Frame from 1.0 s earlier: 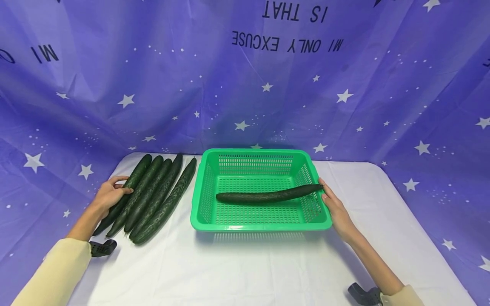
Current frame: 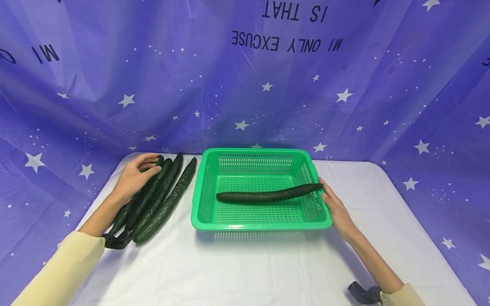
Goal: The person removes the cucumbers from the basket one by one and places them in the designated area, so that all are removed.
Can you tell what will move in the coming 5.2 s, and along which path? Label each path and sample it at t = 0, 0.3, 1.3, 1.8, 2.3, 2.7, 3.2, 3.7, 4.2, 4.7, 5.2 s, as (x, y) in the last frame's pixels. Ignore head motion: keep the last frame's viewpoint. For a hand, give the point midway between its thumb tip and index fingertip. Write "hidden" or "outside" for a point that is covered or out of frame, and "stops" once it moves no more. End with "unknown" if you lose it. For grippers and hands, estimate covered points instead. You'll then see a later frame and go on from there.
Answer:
long slender dark green cucumber: (269, 196) (269, 196) (269, 196) (270, 196) (272, 191) (274, 183) (247, 144) (177, 146) (123, 168) (114, 180) hidden
left hand: (157, 161) (207, 169) (260, 190) (255, 198) (252, 193) (252, 183) (227, 156) (160, 158) (114, 176) (109, 186) unknown

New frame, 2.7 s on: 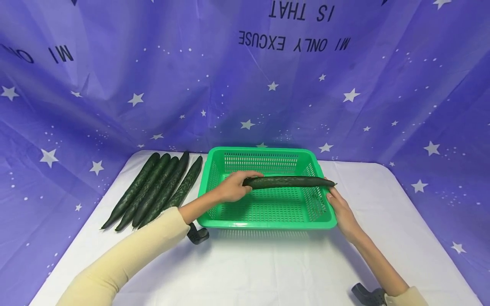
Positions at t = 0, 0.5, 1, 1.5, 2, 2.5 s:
long slender dark green cucumber: (279, 182) (252, 143) (183, 144) (132, 165) (123, 177) hidden
left hand: (257, 182) (233, 155) (167, 156) (123, 173) (118, 183) unknown

